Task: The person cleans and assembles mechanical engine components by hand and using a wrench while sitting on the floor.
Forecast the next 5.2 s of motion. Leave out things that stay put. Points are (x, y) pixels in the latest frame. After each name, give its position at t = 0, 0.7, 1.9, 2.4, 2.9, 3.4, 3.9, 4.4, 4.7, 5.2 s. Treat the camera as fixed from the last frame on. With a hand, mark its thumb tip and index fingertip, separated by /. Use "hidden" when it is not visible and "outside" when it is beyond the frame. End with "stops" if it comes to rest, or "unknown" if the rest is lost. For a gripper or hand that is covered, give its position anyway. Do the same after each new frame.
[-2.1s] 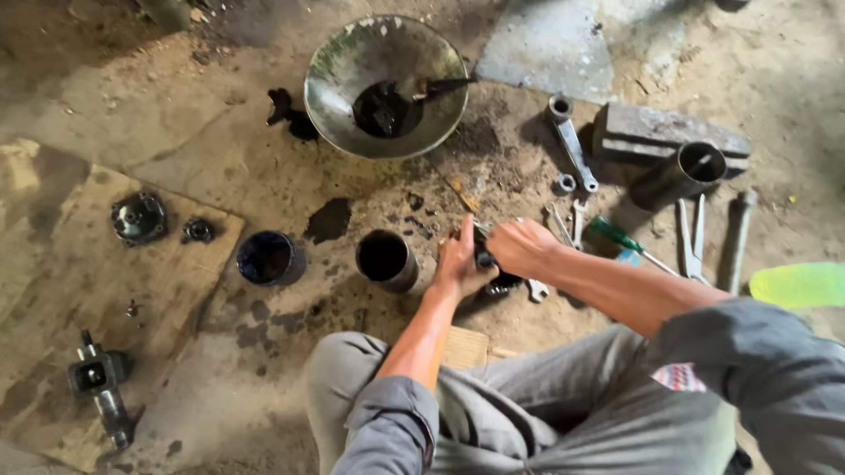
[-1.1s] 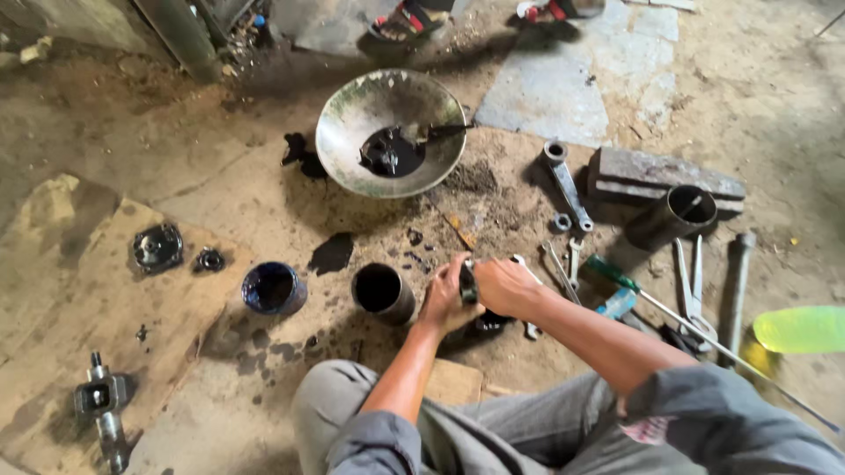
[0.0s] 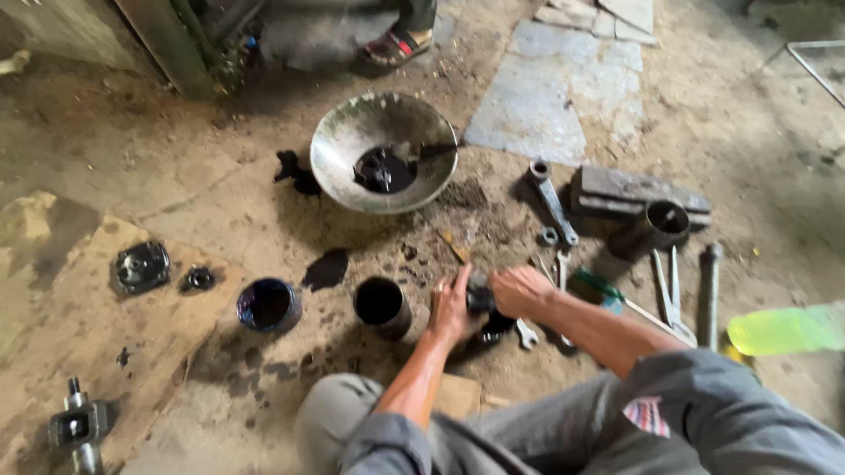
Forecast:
silver combination wrench: hidden (484, 273) (474, 287) (481, 262) (475, 288) (482, 290) (483, 289) (484, 288) (494, 296) (478, 286)
left hand: (484, 319)/(468, 266) (481, 317)/(462, 261) (473, 322)/(446, 259) (479, 322)/(447, 256) (483, 328)/(466, 270) (484, 332)/(466, 277) (484, 336)/(447, 281) (481, 336)/(448, 282) (484, 336)/(447, 274) (489, 330)/(468, 274)
right hand: (502, 296)/(504, 289) (498, 277)/(484, 270) (491, 293)/(497, 290) (491, 273)/(484, 263) (489, 303)/(494, 302) (499, 304)/(491, 298) (498, 298)/(510, 296) (499, 291)/(503, 287) (507, 286)/(496, 272) (495, 301)/(497, 299)

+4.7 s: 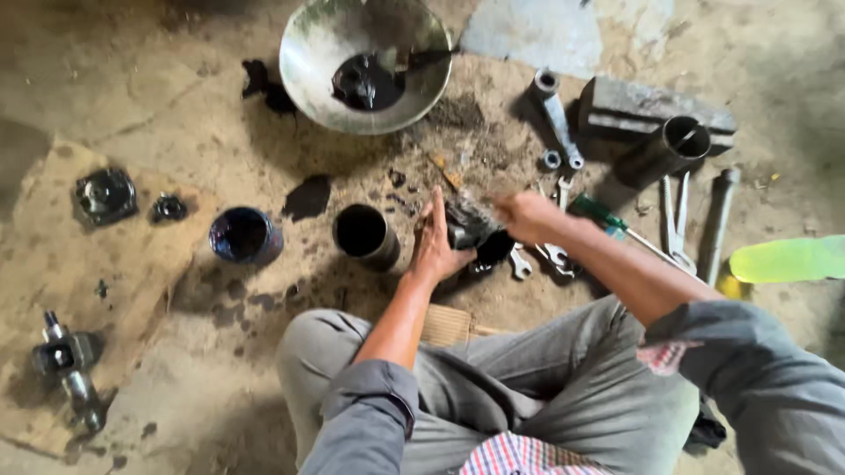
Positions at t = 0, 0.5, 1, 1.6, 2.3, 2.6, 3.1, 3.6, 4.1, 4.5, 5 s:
dark metal gearbox housing: (475, 235) (475, 235) (466, 226) (477, 224) (470, 251) (471, 236) (471, 224) (474, 222) (472, 220) (466, 215) (467, 230)
silver combination wrench: (483, 211) (464, 204) (461, 192) (470, 175) (462, 201) (458, 212) (468, 198) (476, 184) (566, 163) (484, 186) (465, 200)
left hand: (471, 252)/(432, 188) (477, 246)/(456, 187) (470, 238)/(440, 190) (473, 247)/(430, 183) (475, 249)/(448, 188) (469, 247)/(448, 188) (474, 232)/(450, 190) (476, 244)/(439, 189) (465, 239)/(438, 184) (457, 236)/(435, 175) (440, 181)/(444, 176)
right hand: (497, 200)/(486, 185) (484, 216)/(486, 214) (471, 205)/(485, 199) (485, 197)/(476, 187) (461, 224)/(461, 217) (484, 215)/(482, 211) (494, 207)/(496, 206) (487, 196)/(493, 188) (553, 173)/(557, 183) (492, 203)/(483, 190) (485, 208)/(488, 207)

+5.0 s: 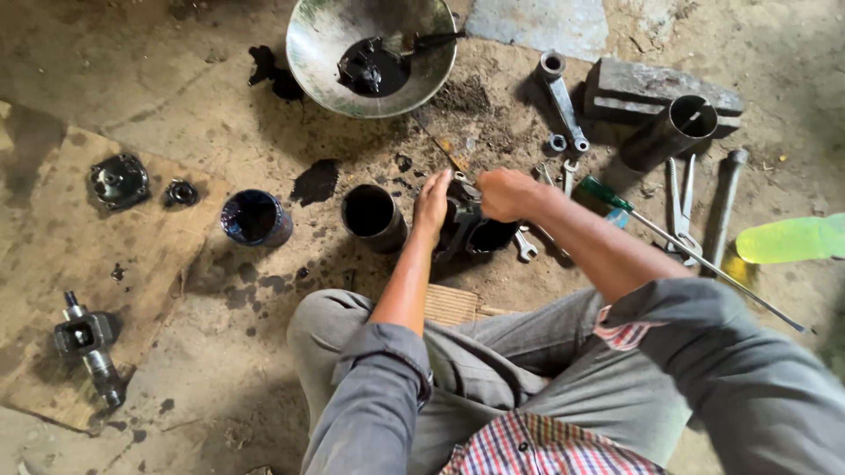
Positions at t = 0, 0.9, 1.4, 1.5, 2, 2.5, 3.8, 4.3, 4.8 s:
dark metal gearbox housing: (473, 222) (467, 224) (470, 232) (473, 230) (476, 207) (464, 192) (465, 181) stops
silver combination wrench: (471, 190) (465, 194) (483, 194) (486, 192) (506, 182) (496, 165) (508, 160) stops
black cloth rag: hidden hidden hidden hidden hidden hidden (826, 123) (723, 96) (643, 144)
left hand: (446, 173)/(450, 169) (463, 248)/(410, 196) (460, 253)/(419, 198) (461, 252)/(421, 196) (456, 208)/(451, 147) (456, 195)/(420, 142) (567, 113)/(606, 108) (646, 59)/(626, 49) (643, 83)/(673, 89)
right hand: (491, 200)/(494, 198) (501, 221)/(482, 191) (511, 212)/(505, 196) (514, 210)/(507, 195) (509, 203)/(513, 197) (508, 188)/(515, 172) outside unknown

